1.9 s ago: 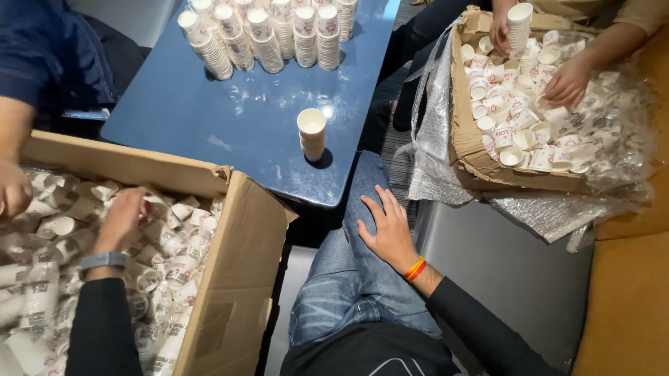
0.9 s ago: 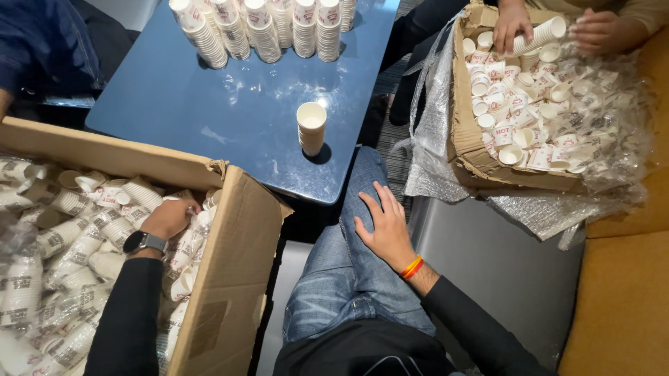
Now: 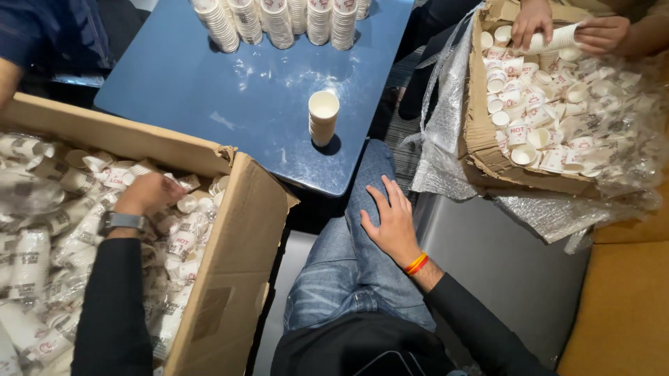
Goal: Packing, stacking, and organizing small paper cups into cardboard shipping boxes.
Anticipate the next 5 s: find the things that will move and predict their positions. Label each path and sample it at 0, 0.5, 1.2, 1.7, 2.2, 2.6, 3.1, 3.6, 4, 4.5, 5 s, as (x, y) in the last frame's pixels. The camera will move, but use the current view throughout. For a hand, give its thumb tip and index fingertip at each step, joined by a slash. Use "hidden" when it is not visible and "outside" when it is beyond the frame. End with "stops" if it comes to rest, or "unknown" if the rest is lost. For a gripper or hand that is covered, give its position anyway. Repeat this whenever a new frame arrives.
small white paper cup: hidden hidden (266, 73) (315, 72) (254, 92) (265, 101) stops
small white paper cup: hidden hidden (298, 101) (326, 97) hidden hidden hidden hidden hidden hidden hidden
left hand: (180, 198)/(181, 193) (193, 205)/(190, 201) (284, 111)/(274, 101) (309, 104)/(320, 94) (254, 96)/(260, 95) (301, 179)/(303, 165) (354, 269)/(355, 266) (327, 228)/(325, 223) (319, 229)/(312, 222) (447, 301)/(473, 285) outside
right hand: (363, 213)/(370, 187) (362, 211)/(370, 185) (362, 211)/(368, 186) (361, 211)/(369, 184) (361, 209)/(368, 183) (361, 212)/(368, 185) (363, 215)/(370, 189) (275, 316)/(228, 281) outside (400, 163)/(402, 160) (395, 165)/(402, 164)

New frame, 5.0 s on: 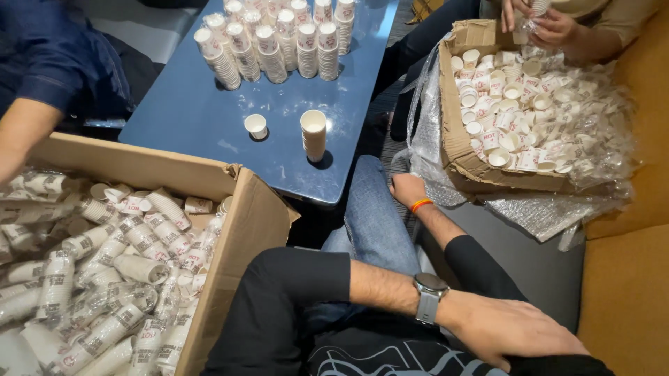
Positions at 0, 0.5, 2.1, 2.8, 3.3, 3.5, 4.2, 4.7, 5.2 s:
clear plastic sleeve: hidden hidden hidden outside (392, 247) (366, 218) (425, 233) (385, 200) (390, 210)
left hand: (517, 372)/(590, 361) (491, 366)/(551, 360) outside/(420, 370) (364, 245)/(359, 239) (385, 235)/(390, 186) (391, 236)/(393, 189) (372, 224)/(378, 218) (371, 189)/(382, 179) (370, 249)/(345, 172)
right hand: (390, 186)/(396, 185) (378, 220)/(381, 217) (389, 231)/(393, 229) (506, 349)/(506, 348) (431, 197)/(434, 193) (397, 179)/(403, 174) (484, 214)/(490, 208) (415, 218)/(433, 181) (423, 246)/(423, 243)

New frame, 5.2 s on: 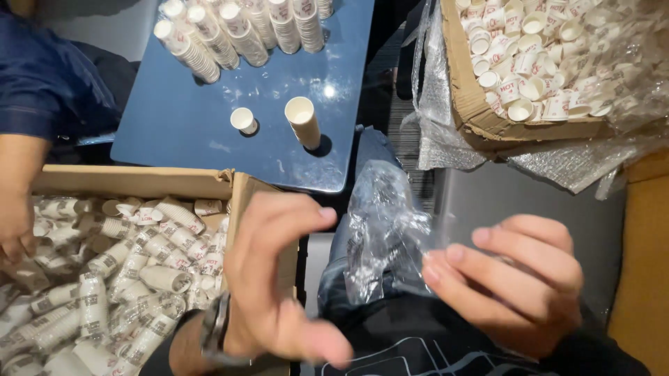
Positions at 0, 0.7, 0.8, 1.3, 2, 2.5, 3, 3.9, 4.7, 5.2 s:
clear plastic sleeve: (385, 230) (408, 228) (395, 239) (399, 221) (374, 182) (377, 185) (395, 173) (406, 137) (416, 157) (371, 192)
left hand: (352, 329)/(315, 214) (371, 229)/(369, 210) (379, 264)/(371, 247) (373, 241)/(372, 226) (390, 209)/(384, 142) (382, 208)/(387, 157) (383, 197)/(386, 166) (343, 149)/(349, 142) (368, 172)/(345, 127) (382, 211)/(382, 178)
right hand: (429, 269)/(427, 274) (426, 258)/(429, 269) (444, 278)/(445, 290) (431, 234)/(419, 246) (397, 188)/(384, 173) (390, 206)/(380, 160) (430, 168)/(424, 125) (448, 132)/(466, 112) (440, 163)/(442, 154) (377, 220)/(353, 175)

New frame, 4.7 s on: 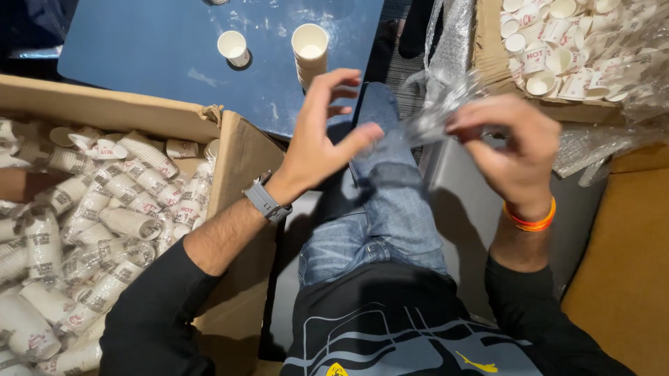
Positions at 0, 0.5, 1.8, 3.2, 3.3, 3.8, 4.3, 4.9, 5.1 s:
tall stack of paper cups: (310, 56) (310, 56) (479, 75) (379, 115) (366, 121) (359, 128) (371, 109) (367, 137) (356, 144)
clear plastic sleeve: (434, 117) (376, 153) (359, 125) (359, 157) (356, 159) (351, 156) (356, 168) (352, 177) (345, 179)
left hand: (378, 129)/(356, 72) (383, 175)/(387, 139) (371, 145)/(357, 98) (383, 163)/(370, 117) (385, 161)/(375, 115) (376, 160)/(365, 96) (373, 141)/(340, 60) (376, 160)/(382, 130) (372, 155)/(381, 119)
right hand: (460, 127)/(467, 117) (380, 185)/(361, 131) (404, 119)/(459, 36) (391, 147)/(424, 63) (374, 134)/(383, 92) (355, 151)/(354, 115) (370, 134)/(394, 68) (369, 150)/(375, 129) (360, 171)/(363, 149)

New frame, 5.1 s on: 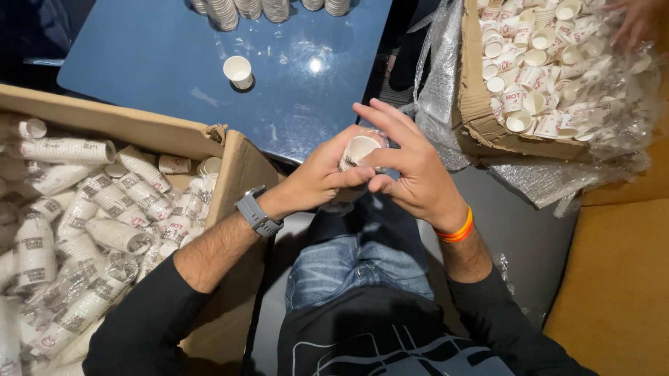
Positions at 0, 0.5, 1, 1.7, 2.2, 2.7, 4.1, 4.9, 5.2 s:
tall stack of paper cups: (356, 162) (355, 157) (362, 177) (347, 189) (360, 183) (353, 191) (324, 30) hidden hidden
small white paper cup: (238, 72) (238, 72) (238, 72) (238, 72) (238, 72) (238, 72) (238, 72) (267, 69) (300, 92)
clear plastic sleeve: (343, 194) (357, 175) (363, 170) (347, 189) (360, 183) (353, 191) (324, 30) hidden hidden
left hand: (370, 173)/(379, 141) (362, 174)/(372, 114) (369, 161)/(373, 134) (363, 140)/(362, 126) (362, 129)/(375, 131) (364, 133)/(381, 151) (354, 128)/(361, 133) (370, 166)/(366, 160) (215, 129)/(206, 126)
right hand: (360, 187)/(362, 167) (364, 173)/(355, 155) (374, 142)/(389, 111) (371, 151)/(385, 126) (374, 145)/(392, 120) (355, 215)/(373, 130) (306, 17)/(331, 28) (267, 85)/(275, 81) (291, 108)/(302, 105)

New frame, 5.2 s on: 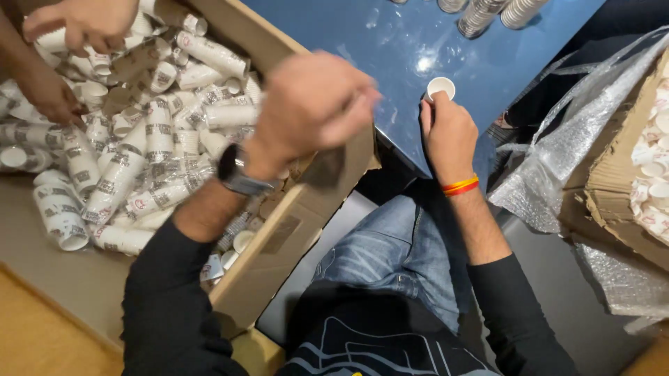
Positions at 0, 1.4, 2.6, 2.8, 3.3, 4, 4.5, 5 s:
white paper cup with red print: hidden hidden (306, 111) (362, 154) (362, 170) (448, 85) (430, 92) (423, 90)
plastic-wrapped stack of cups: (230, 116) (230, 116) (230, 116) (230, 116) (230, 116) (230, 116) (240, 147) hidden
left hand: (373, 96)/(363, 89) (239, 93)/(228, 86) (314, 144)/(296, 117) (360, 187)/(346, 149) (345, 184)/(347, 173) (254, 178)/(257, 164) (236, 136)/(236, 115) (280, 146)/(274, 126)
right hand: (421, 104)/(434, 105) (422, 110)/(454, 83) (391, 146)/(421, 111) (379, 166)/(393, 143) (358, 197)/(367, 152) (431, 94)/(443, 91) (412, 103)/(429, 104) (409, 103)/(422, 100)

